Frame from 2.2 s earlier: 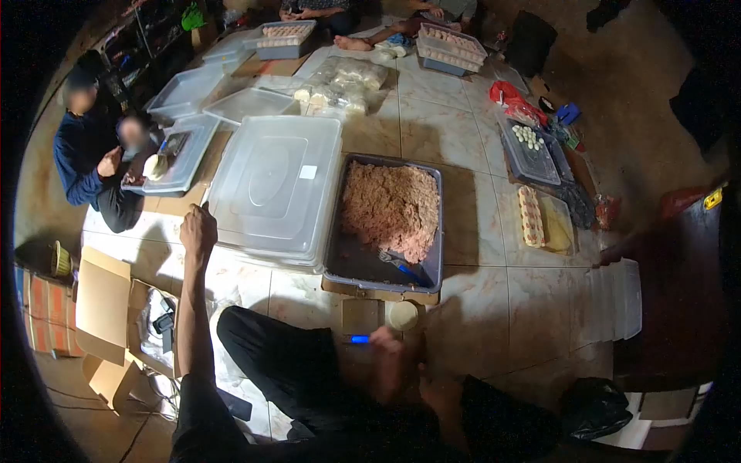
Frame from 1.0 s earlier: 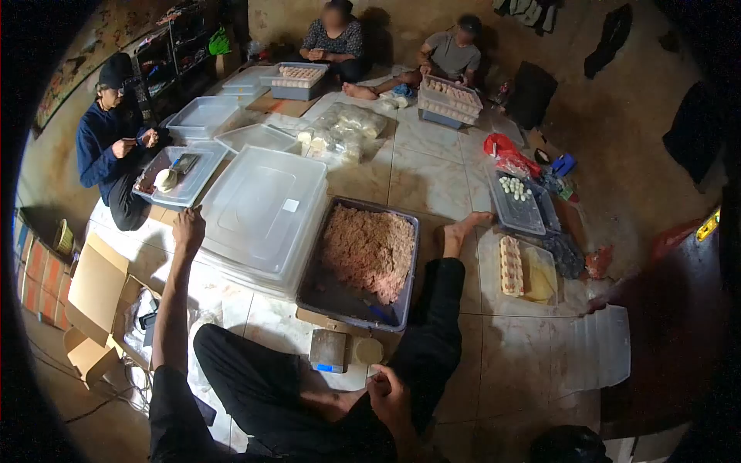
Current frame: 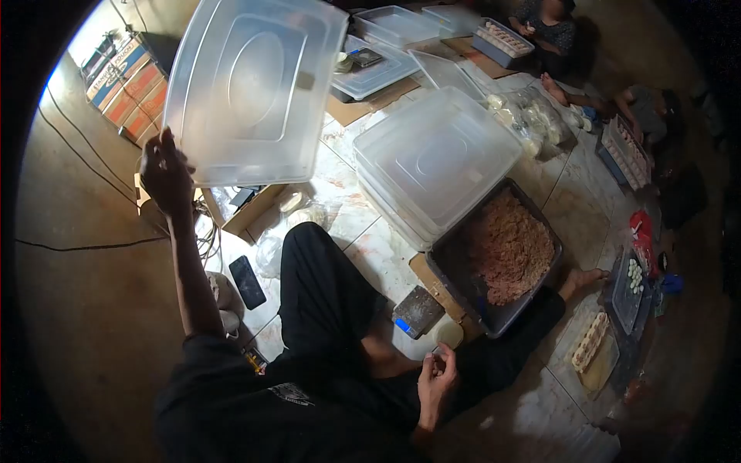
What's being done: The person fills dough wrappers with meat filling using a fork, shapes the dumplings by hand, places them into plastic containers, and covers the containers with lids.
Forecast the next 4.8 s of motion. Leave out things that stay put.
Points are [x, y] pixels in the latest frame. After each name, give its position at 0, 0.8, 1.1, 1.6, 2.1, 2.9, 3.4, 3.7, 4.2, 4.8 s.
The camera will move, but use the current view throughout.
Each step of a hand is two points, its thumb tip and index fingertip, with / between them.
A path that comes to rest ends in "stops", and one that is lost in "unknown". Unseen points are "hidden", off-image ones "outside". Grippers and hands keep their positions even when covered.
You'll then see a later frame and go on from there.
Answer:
clear plastic container lid: [255, 87] [351, 125] [345, 98] [293, 154] [348, 130] stops
blue-handled metal fork: [480, 294] [480, 294] [480, 294] [480, 294] [480, 294] [480, 294] [480, 292] [479, 283] [477, 266] [473, 244]
dough wrapper with meat filling: hidden hidden hidden hidden hidden [450, 333] [429, 318] [425, 295] [433, 272] [436, 273]
left hand: [170, 130]/[176, 138] [317, 104]/[313, 108] [294, 106]/[292, 104] [248, 126]/[245, 136] [311, 114]/[300, 111] [422, 333]/[422, 338] [431, 305]/[442, 312] [431, 280]/[438, 289] [440, 267]/[441, 271] [442, 257]/[444, 266]
right hand: [430, 355]/[439, 345] [403, 341]/[415, 330] [405, 337]/[417, 326] [401, 342]/[412, 330] [424, 353]/[430, 353] [450, 339]/[451, 336] [488, 289]/[496, 292] [482, 293]/[489, 291] [472, 242]/[472, 247] [478, 239]/[477, 246]

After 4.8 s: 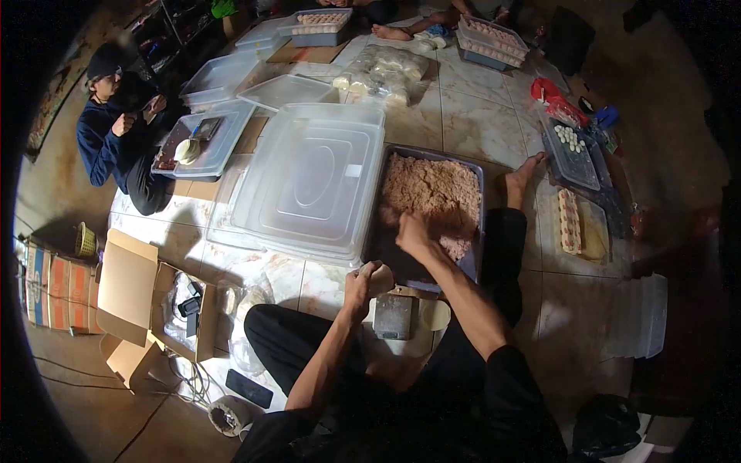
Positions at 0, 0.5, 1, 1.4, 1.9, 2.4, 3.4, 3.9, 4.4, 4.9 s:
blue-handled metal fork: [397, 226] [398, 233] [419, 280] [402, 262] [400, 294] [387, 254] [417, 294] [428, 312] [438, 306] [421, 315]
dough wrapper with meat filling: [379, 279] [375, 283] [377, 275] [358, 290] [361, 286] [353, 292] [392, 298] [399, 305] [388, 294] [394, 303]
left hand: [373, 263]/[382, 267] [364, 273]/[372, 268] [388, 274]/[381, 272] [318, 277]/[345, 277] [323, 275]/[361, 266] [320, 286]/[344, 282] [407, 301]/[400, 286] [413, 310]/[400, 290] [411, 314]/[388, 282] [425, 317]/[404, 298]
right hand: [397, 221]/[401, 227] [405, 239]/[403, 235] [435, 285]/[435, 283] [413, 271]/[415, 269] [406, 302]/[408, 298] [391, 255]/[394, 255] [420, 279]/[424, 281] [420, 312]/[416, 308] [438, 318]/[436, 312] [427, 328]/[426, 326]

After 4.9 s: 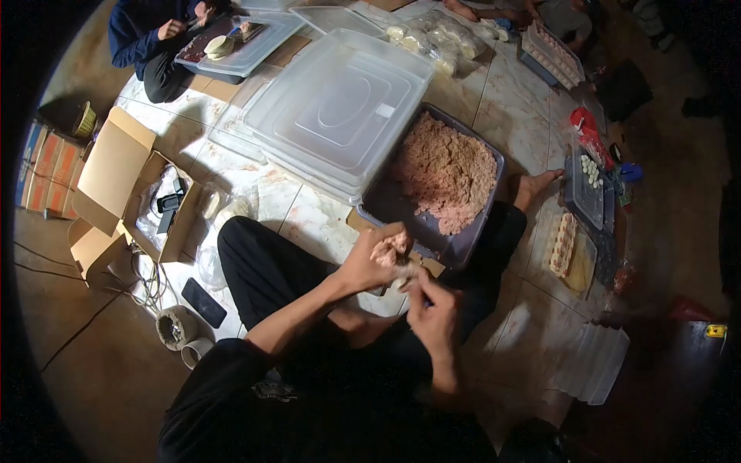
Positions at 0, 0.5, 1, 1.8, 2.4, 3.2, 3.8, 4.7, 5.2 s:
blue-handled metal fork: [410, 271] [430, 268] [405, 264] [416, 254] [396, 266] [418, 267] [409, 273] [407, 272] [481, 217]
dough wrapper with meat filling: [390, 249] [367, 235] [390, 245] [387, 241] [384, 246] [384, 236] [303, 226] hidden hidden
dough wrapper with meat filling: hidden hidden hidden hidden hidden hidden hidden [366, 256] [386, 248]
left hand: [418, 273]/[401, 247] [398, 249]/[383, 227] [393, 250]/[388, 239] [399, 247]/[387, 242] [400, 260]/[396, 247] [400, 248]/[388, 236] [335, 215]/[316, 233] [380, 274]/[371, 244] [392, 240]/[398, 246]
right hand: [415, 286]/[413, 284] [438, 279]/[440, 281] [412, 270]/[418, 276] [427, 264]/[436, 268] [410, 276]/[418, 276] [429, 270]/[436, 272] [406, 289]/[414, 280] [411, 282]/[416, 283] [484, 227]/[485, 230]

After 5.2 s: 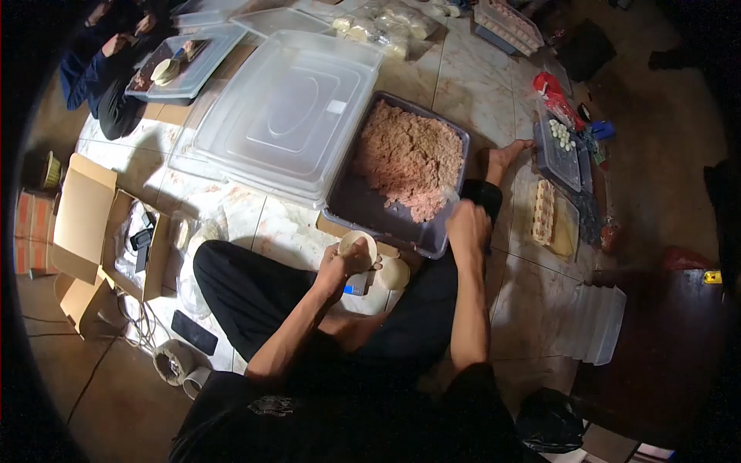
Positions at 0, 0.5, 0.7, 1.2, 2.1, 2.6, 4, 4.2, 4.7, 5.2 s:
blue-handled metal fork: [452, 200] [421, 181] [398, 189] [430, 197] [367, 250] [405, 242] [414, 250] [403, 254] [388, 267] [412, 233]
dough wrapper with meat filling: [358, 249] [335, 248] [340, 232] [343, 228] [338, 236] [370, 261] [348, 239] [363, 237] [368, 245] [362, 235]
left hand: [362, 240]/[371, 244] [326, 231]/[341, 225] [330, 211]/[342, 207] [327, 206]/[348, 210] [312, 217]/[349, 214] [325, 220]/[375, 242] [376, 249]/[368, 235] [394, 264]/[379, 239] [373, 251]/[361, 240] [368, 243]/[358, 228]
right hand: [457, 210]/[459, 212] [421, 192]/[419, 192] [401, 194]/[403, 197] [433, 206]/[436, 208] [376, 258]/[383, 260] [388, 242]/[390, 248] [419, 267]/[416, 270] [414, 265]/[413, 267] [397, 275]/[403, 276] [418, 241]/[423, 248]

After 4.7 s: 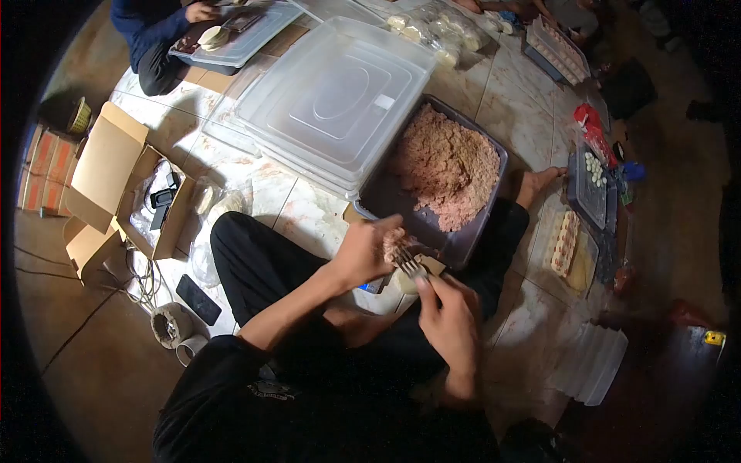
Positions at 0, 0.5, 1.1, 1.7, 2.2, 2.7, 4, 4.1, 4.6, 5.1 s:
blue-handled metal fork: [415, 270] [444, 245] [415, 257] [425, 252] [411, 262] [419, 262] hidden hidden hidden [443, 227]
dough wrapper with meat filling: hidden hidden hidden hidden hidden hidden [411, 200] [374, 192] [361, 175] [351, 163]
dough wrapper with meat filling: [397, 244] [391, 235] [391, 238] [378, 238] [390, 244] [399, 246] [338, 261] [322, 256] [367, 251] [370, 261]
left hand: [401, 251]/[391, 238] [395, 242]/[388, 226] [408, 250]/[398, 245] [402, 259]/[384, 251] [394, 255]/[386, 239] [404, 255]/[397, 239] [350, 266]/[334, 264] [344, 260]/[332, 254] [375, 285]/[379, 238] [320, 204]/[320, 209]
right hand: [423, 279]/[428, 282] [449, 249]/[451, 257] [429, 273]/[437, 277] [435, 261]/[439, 264] [419, 276]/[425, 273] [430, 274]/[437, 276] [398, 209]/[402, 185] [368, 202]/[364, 179] [310, 163]/[353, 167] [381, 275]/[369, 260]

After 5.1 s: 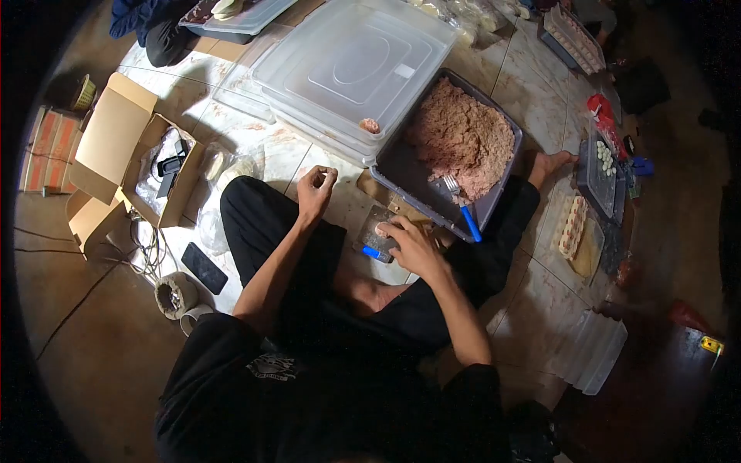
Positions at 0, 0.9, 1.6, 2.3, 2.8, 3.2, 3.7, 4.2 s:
blue-handled metal fork: [462, 205] [462, 205] [462, 205] [462, 205] [462, 172] [442, 174] [417, 199] [460, 175]
dough wrapper with meat filling: [383, 229] hidden [355, 118] stops
dough wrapper with meat filling: hidden hidden hidden [404, 235] [386, 201] [359, 203] [417, 177] [382, 194]
left hand: [335, 170]/[334, 175] [327, 169]/[329, 179] [346, 183]/[350, 193] [411, 228]/[416, 238] [385, 192]/[397, 194] [353, 190]/[363, 189] [435, 182]/[432, 174] [370, 169]/[388, 176]
right hand: [395, 243]/[383, 227] [299, 95]/[360, 112] [410, 255]/[420, 254] [441, 235]/[445, 229] [467, 177]/[467, 176] [452, 175]/[458, 174] [432, 207]/[431, 205] [461, 181]/[462, 180]

